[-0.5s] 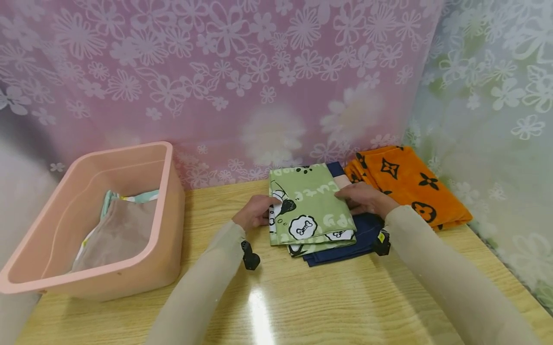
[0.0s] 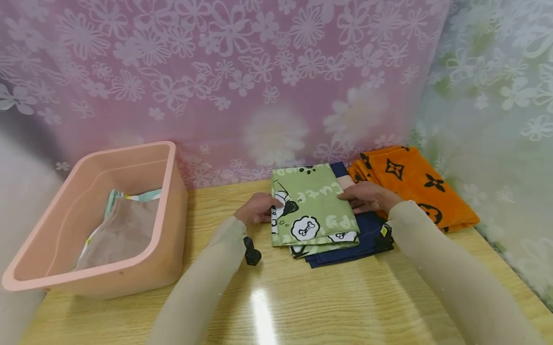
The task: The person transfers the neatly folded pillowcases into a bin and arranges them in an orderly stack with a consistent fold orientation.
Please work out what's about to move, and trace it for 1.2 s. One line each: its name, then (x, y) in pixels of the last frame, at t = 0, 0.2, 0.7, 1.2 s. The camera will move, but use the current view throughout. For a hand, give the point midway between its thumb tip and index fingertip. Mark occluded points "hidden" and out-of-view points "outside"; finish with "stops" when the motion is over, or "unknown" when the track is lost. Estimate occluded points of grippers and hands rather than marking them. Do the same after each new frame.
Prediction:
left hand: (288, 203) (288, 201) (284, 188) unknown
right hand: (344, 197) (342, 195) (342, 182) unknown

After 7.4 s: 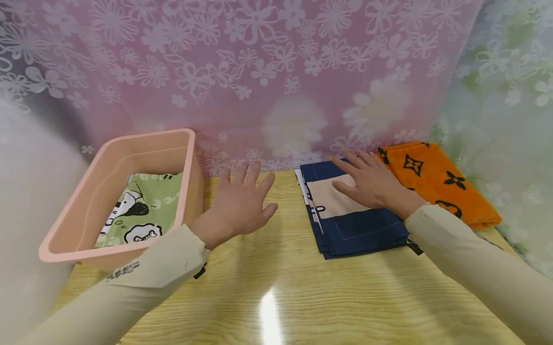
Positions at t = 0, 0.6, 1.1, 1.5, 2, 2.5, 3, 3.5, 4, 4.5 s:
navy and peach pillowcase: (350, 206) (350, 206) (350, 206) (350, 206) (351, 200) (350, 201) (343, 206) (326, 210) (303, 214) (300, 216)
left hand: (281, 189) (303, 197) (304, 194) (304, 192) (310, 193) (320, 197) (313, 202) (295, 206) (274, 210) (271, 214)
right hand: (339, 172) (363, 178) (375, 176) (373, 178) (371, 183) (375, 181) (370, 189) (352, 195) (334, 201) (333, 205)

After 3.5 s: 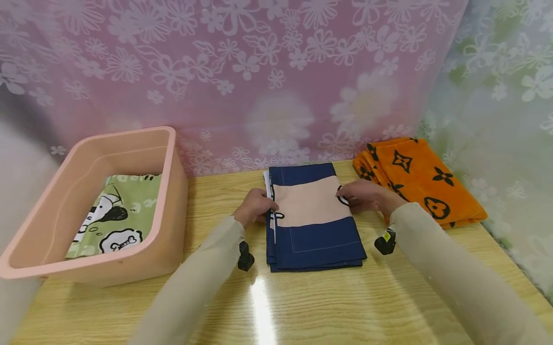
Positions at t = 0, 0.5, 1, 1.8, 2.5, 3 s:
navy and peach pillowcase: (311, 214) (288, 218) (286, 219) (287, 219) (294, 203) hidden
left hand: (282, 205) (261, 210) (257, 214) (259, 214) (265, 193) unknown
right hand: (341, 193) (323, 200) (321, 204) (322, 202) (329, 182) unknown

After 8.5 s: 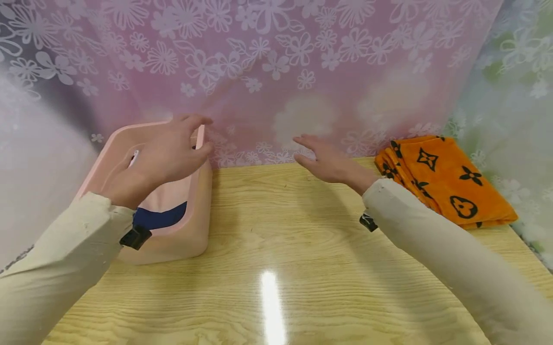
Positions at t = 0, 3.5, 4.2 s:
orange patterned plush pillowcase: (446, 181) (416, 190) (358, 210)
left hand: (218, 130) (319, 186) (315, 196)
right hand: (298, 148) (441, 180) (381, 200)

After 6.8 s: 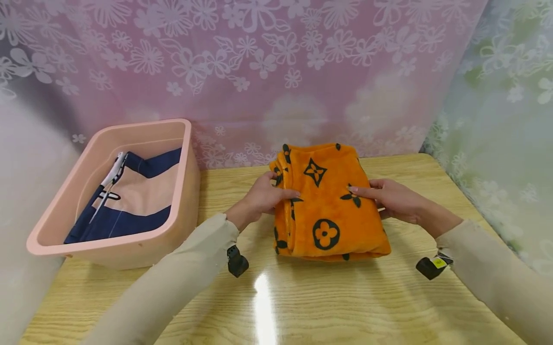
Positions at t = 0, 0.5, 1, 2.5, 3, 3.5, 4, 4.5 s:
orange patterned plush pillowcase: (328, 201) (323, 194) (314, 185) (242, 159) (228, 160) (205, 156) (187, 159) (166, 162)
left hand: (295, 183) (288, 175) (278, 165) (214, 141) (200, 141) (174, 134) (154, 140) (135, 142)
right hand: (357, 190) (355, 180) (350, 168) (282, 138) (264, 137) (243, 133) (224, 133) (205, 137)

